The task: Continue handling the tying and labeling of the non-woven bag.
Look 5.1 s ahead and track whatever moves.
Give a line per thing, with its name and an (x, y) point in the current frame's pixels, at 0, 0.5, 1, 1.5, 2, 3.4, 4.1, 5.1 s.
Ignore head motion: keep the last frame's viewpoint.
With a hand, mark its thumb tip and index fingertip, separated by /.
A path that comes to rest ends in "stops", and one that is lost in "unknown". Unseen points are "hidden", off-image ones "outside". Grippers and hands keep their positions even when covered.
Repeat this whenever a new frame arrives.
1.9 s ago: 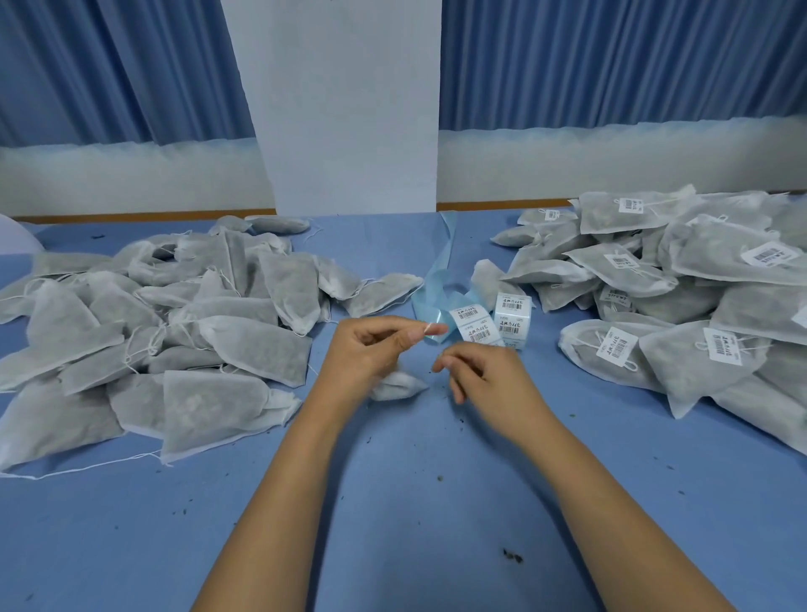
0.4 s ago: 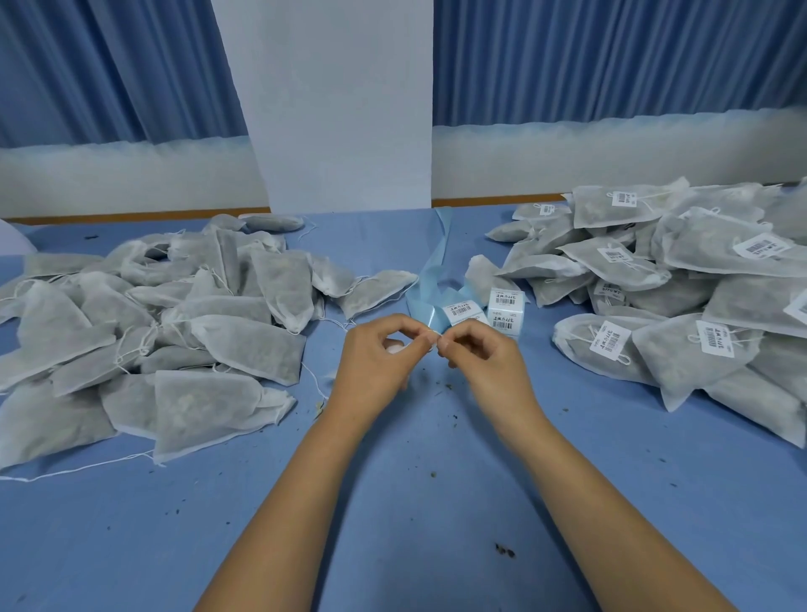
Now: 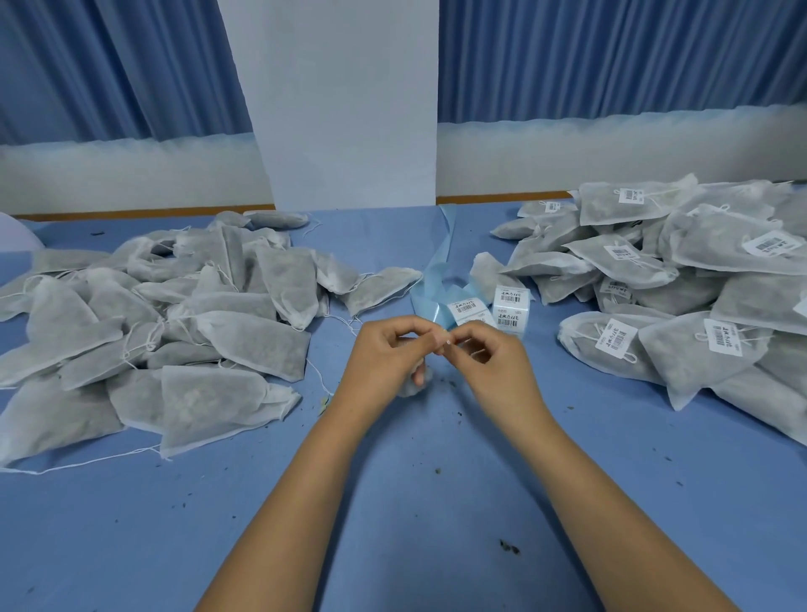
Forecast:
white non-woven drawstring bag: (411, 379) (408, 383) (402, 382) (409, 366) (423, 349) (448, 330) (371, 329) (434, 358)
white barcode label: (478, 329) (478, 329) (478, 329) hidden hidden (462, 346) (350, 299) (450, 336)
left hand: (447, 332)/(449, 345) (442, 328)/(444, 340) (441, 367)/(434, 357) (390, 303)/(394, 319) (438, 327)/(411, 287) (453, 339)/(463, 337) (344, 299)/(356, 298) (439, 318)/(441, 314)
right hand: (441, 343)/(440, 346) (452, 333)/(451, 335) (516, 310)/(508, 307) (450, 329)/(448, 334) (434, 353)/(434, 355) (465, 342)/(453, 346) (472, 333)/(471, 315) (452, 332)/(452, 336)

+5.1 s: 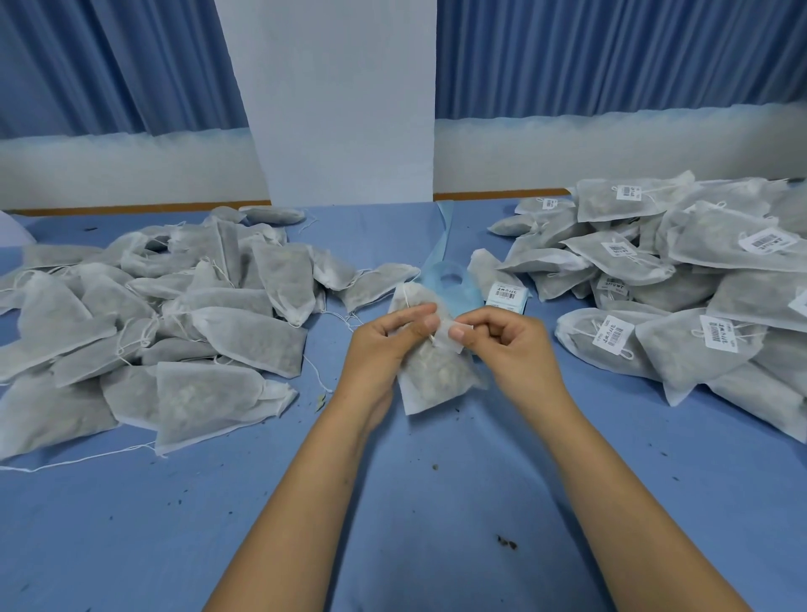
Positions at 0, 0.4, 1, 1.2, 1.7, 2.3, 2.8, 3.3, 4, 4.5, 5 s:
white non-woven drawstring bag: (431, 353) (422, 349) (437, 358) (433, 357) (435, 349) (471, 354) (587, 372) (734, 203) stops
white non-woven drawstring bag: (252, 339) (252, 339) (252, 339) (252, 339) (252, 339) (252, 339) (252, 339) (252, 339) (252, 339) (297, 342) (357, 335)
white barcode label: (448, 332) (437, 331) (432, 335) (436, 336) (435, 336) (477, 333) (600, 357) (657, 293) (744, 194) stops
left hand: (437, 314)/(439, 310) (428, 333)/(428, 303) (450, 359)/(455, 305) (442, 326)/(448, 301) (449, 355)/(450, 291) (477, 323)/(450, 302) (626, 365)/(582, 330) (681, 266)/(692, 275) (389, 339)/(389, 341) (324, 321)/(302, 326) (325, 322)/(339, 318)
right hand: (449, 328)/(450, 331) (451, 331)/(448, 320) (445, 344)/(439, 338) (443, 343)/(439, 336) (443, 331)/(455, 326) (485, 336)/(487, 347) (629, 399)/(614, 394) (689, 290)/(671, 290) (423, 385)/(402, 387) (399, 386)/(389, 383) (398, 366)/(398, 364)

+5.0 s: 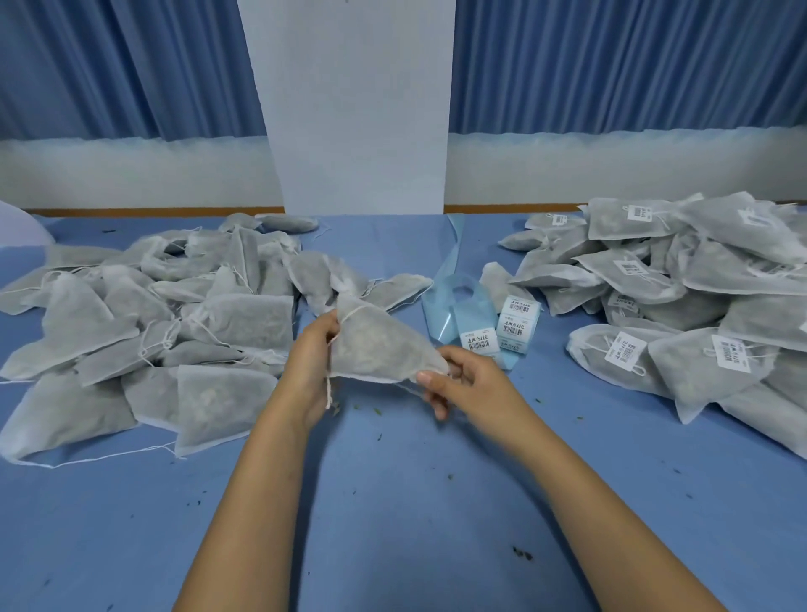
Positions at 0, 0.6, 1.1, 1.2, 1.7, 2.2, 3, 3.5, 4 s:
white non-woven drawstring bag: (378, 343) (390, 372) (395, 377) (400, 372) (391, 386) (397, 385) (393, 405) (384, 410) (409, 391)
left hand: (344, 330)/(360, 327) (426, 357)/(426, 360) (421, 326)/(430, 333) (421, 344)/(433, 339) (449, 358)/(454, 354) (443, 350)/(448, 356) (441, 351)/(456, 358) (427, 364)/(445, 356) (391, 313)/(407, 301)
right hand: (416, 375)/(416, 373) (435, 361)/(428, 373) (443, 364)/(432, 375) (434, 371)/(424, 384) (459, 347)/(460, 356) (446, 347)/(448, 354) (458, 346)/(461, 354) (507, 323)/(496, 331) (455, 340)/(455, 351)

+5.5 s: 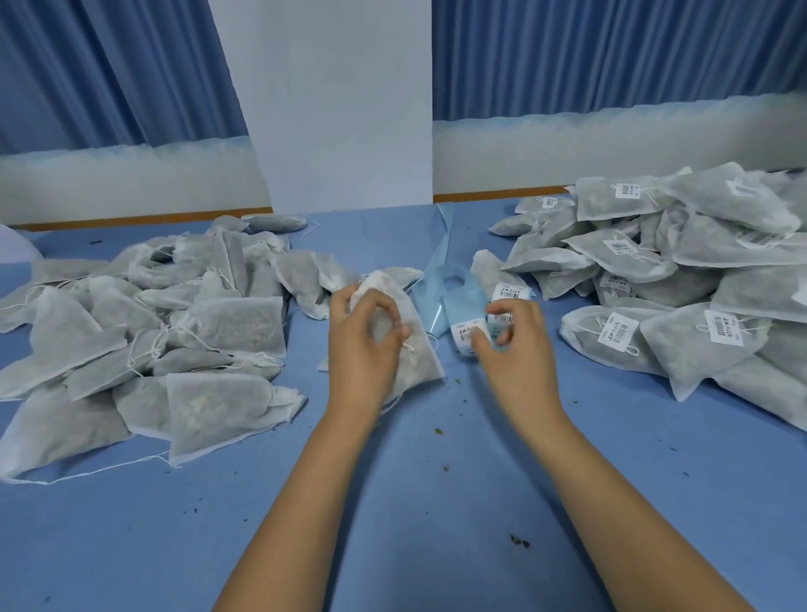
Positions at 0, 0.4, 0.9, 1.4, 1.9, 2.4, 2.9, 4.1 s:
white non-woven drawstring bag: (397, 338) (455, 323) (458, 329) (386, 325) (435, 326) (406, 328) (437, 350) (530, 374)
white barcode label: (469, 333) (481, 334) (474, 340) (383, 291) (461, 332) (505, 310) (447, 331) (529, 351)
left hand: (401, 328)/(400, 315) (470, 338)/(470, 333) (465, 342)/(464, 343) (365, 298)/(382, 296) (452, 336)/(451, 339) (399, 302)/(406, 289) (446, 351)/(454, 304) (522, 324)/(496, 310)
right hand: (473, 330)/(480, 312) (477, 346)/(477, 341) (477, 346)/(472, 340) (494, 315)/(493, 308) (462, 323)/(457, 352) (520, 304)/(522, 329) (462, 325)/(465, 354) (535, 349)/(534, 361)

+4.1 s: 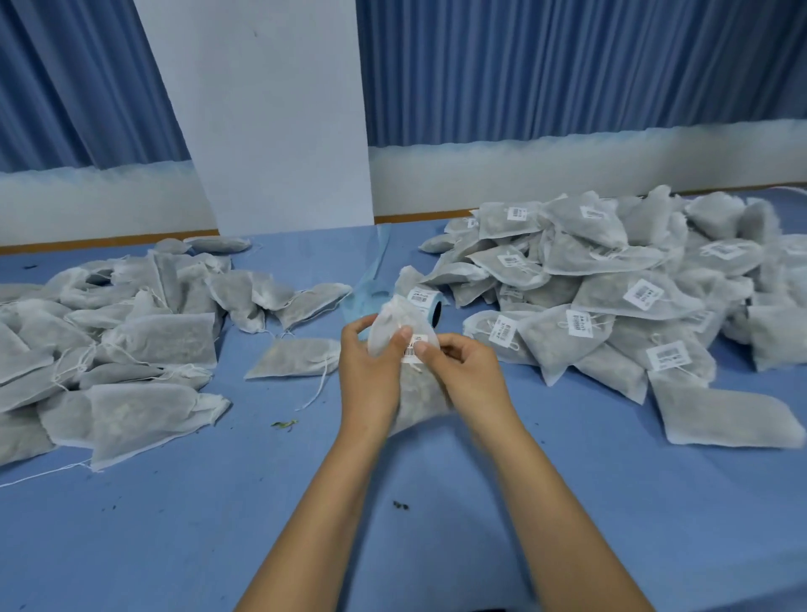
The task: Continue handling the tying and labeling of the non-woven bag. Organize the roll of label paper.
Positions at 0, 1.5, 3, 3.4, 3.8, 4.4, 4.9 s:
white non-woven drawstring bag: (411, 366) (553, 327) stops
white non-woven drawstring bag: (296, 358) (296, 358) (296, 358) (296, 358) (279, 353) (299, 344) (315, 369)
roll of barcode labels on blue backing: (424, 307) (424, 307) (391, 347) (394, 350) (405, 331) (382, 345) (382, 345)
white barcode label: (415, 348) (556, 332) stops
left hand: (406, 325)/(383, 315) (485, 333)/(498, 309) (379, 230)/(374, 239) (328, 269)/(330, 278) (345, 328)/(333, 347) (310, 316)/(327, 307) (349, 330)/(358, 330)
right hand: (415, 345)/(414, 355) (500, 312)/(484, 315) (388, 324)/(394, 329) (394, 349)/(404, 337) (405, 339)/(429, 321) (380, 305)/(394, 294) (348, 341)/(339, 323)

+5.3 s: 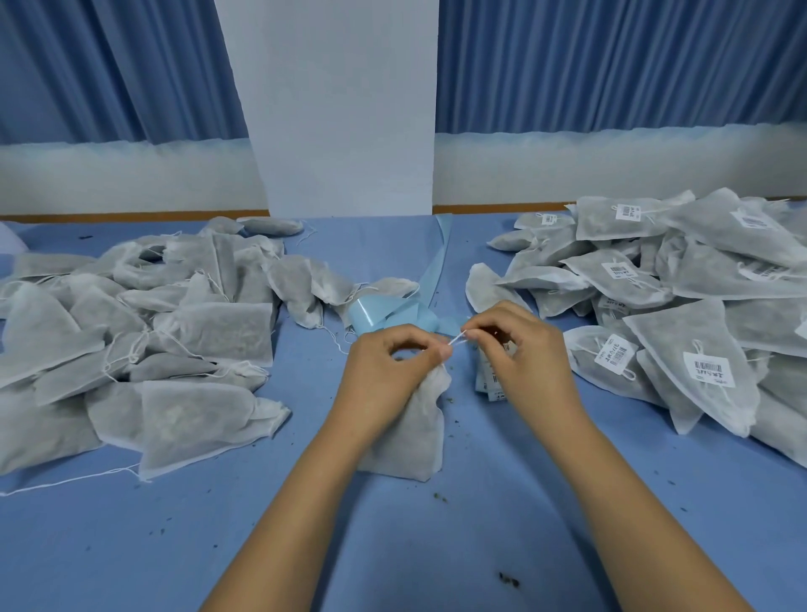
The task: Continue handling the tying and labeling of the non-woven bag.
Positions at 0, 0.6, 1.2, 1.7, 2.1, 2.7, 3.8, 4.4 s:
white non-woven drawstring bag: (407, 423) (375, 404) (405, 394) (411, 400) (406, 414) (403, 424) (423, 353) (406, 360)
left hand: (448, 349)/(450, 359) (409, 331)/(419, 325) (428, 333)/(439, 334) (435, 335)/(447, 344) (434, 333)/(442, 347) (444, 343)/(452, 324) (432, 324)/(417, 317) (393, 348)/(412, 346)
right hand: (470, 329)/(465, 334) (445, 354)/(442, 362) (441, 354)/(439, 364) (445, 340)/(445, 347) (446, 342)/(448, 340) (486, 319)/(480, 323) (435, 355)/(434, 358) (479, 326)/(479, 333)

